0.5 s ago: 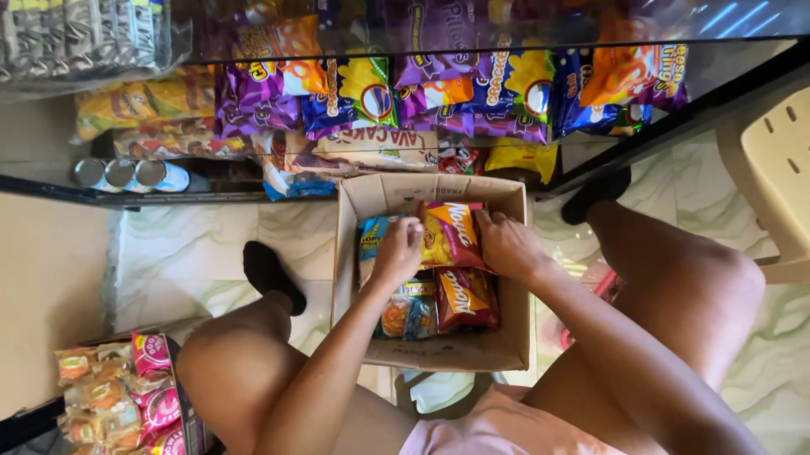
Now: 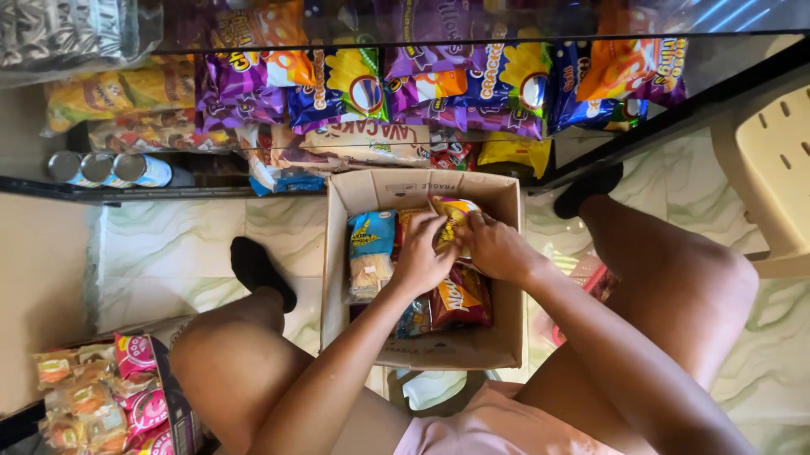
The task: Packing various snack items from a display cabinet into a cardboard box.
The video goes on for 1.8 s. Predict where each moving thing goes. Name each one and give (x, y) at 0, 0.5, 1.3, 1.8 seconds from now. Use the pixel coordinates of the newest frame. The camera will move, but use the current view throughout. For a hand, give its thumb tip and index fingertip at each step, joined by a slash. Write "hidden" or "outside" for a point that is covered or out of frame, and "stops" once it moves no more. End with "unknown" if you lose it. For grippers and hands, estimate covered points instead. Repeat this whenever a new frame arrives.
red and yellow Nova chip bag: (454, 225) (463, 227) (493, 260) (493, 260)
left hand: (454, 245)/(441, 217) (455, 250)/(447, 213) outside outside
right hand: (462, 238)/(468, 231) (474, 230)/(470, 222) outside outside

